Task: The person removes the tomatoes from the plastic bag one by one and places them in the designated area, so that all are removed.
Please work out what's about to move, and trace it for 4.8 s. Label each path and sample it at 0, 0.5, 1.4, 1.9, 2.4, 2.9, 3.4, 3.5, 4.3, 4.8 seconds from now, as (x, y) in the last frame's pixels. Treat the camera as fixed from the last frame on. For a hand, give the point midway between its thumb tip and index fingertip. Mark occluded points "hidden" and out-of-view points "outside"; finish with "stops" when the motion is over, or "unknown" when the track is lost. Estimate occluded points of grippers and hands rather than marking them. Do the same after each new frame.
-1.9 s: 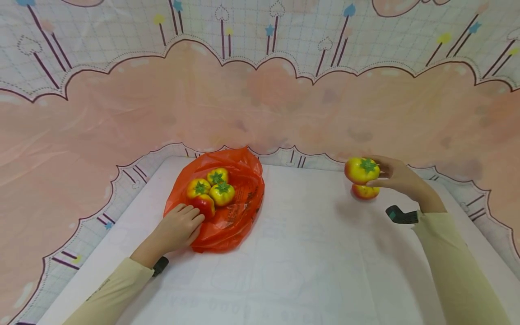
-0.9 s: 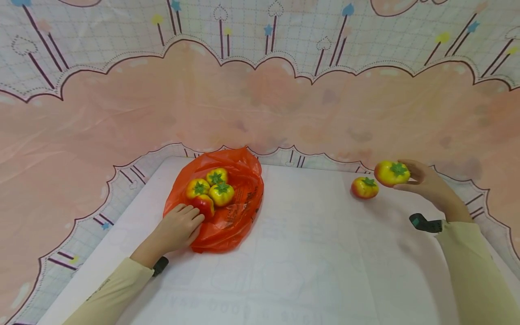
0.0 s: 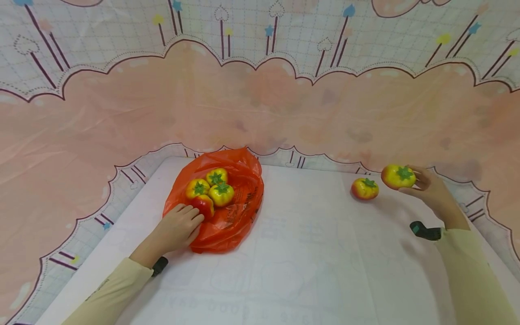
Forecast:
yellow-red tomato: (398, 177) (397, 179) (401, 186) (400, 187) stops
right hand: (395, 176) (395, 177) (400, 184) (398, 186) (400, 190) stops

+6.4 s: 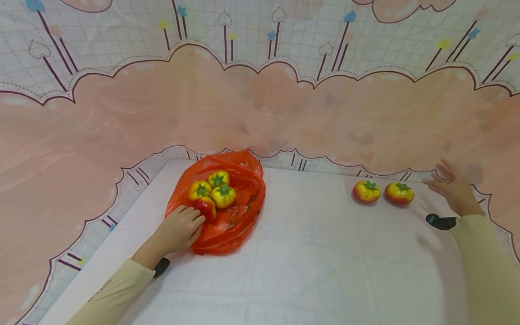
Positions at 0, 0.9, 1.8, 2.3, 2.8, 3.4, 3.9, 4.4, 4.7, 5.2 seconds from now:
right hand: (426, 167) (398, 142) (357, 138) (332, 136) (306, 141) (283, 147) (265, 154) (247, 163) (239, 168) (230, 175)

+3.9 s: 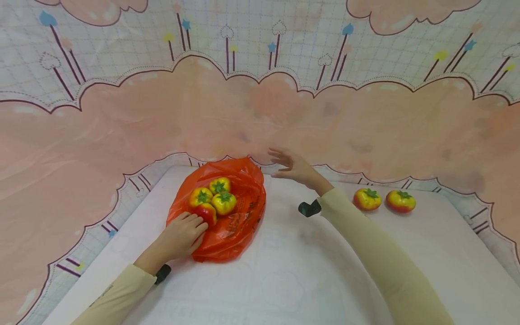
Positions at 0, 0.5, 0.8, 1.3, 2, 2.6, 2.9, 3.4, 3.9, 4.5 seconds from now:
right hand: (265, 161) (247, 170) (240, 175) (231, 181) (223, 187) (222, 192) (221, 194) (220, 197) stops

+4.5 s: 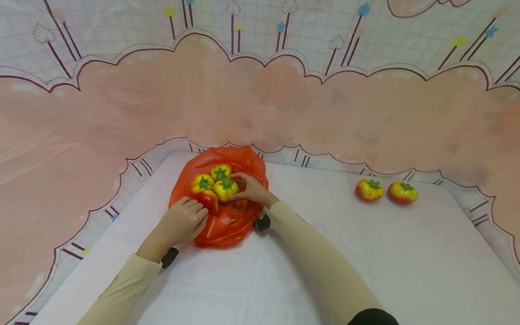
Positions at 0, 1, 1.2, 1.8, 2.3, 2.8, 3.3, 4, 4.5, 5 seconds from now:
yellow-red tomato: (225, 189) (227, 192) (228, 191) (228, 192) (229, 191) (229, 189) (230, 189) (229, 184) (233, 176) (244, 166)
right hand: (224, 187) (224, 190) (224, 191) (226, 191) (226, 189) (227, 187) (227, 185) (229, 180) (234, 172) (245, 162)

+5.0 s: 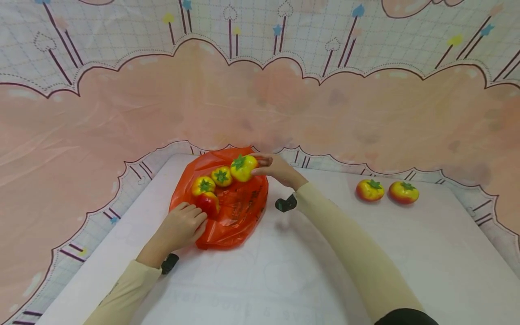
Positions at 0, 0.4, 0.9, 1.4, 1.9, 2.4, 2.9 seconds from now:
yellow-red tomato: (244, 168) (255, 159) (272, 152) (291, 150) (309, 153) (325, 166) (348, 171)
right hand: (244, 164) (256, 157) (273, 149) (293, 147) (311, 150) (325, 163) (348, 169)

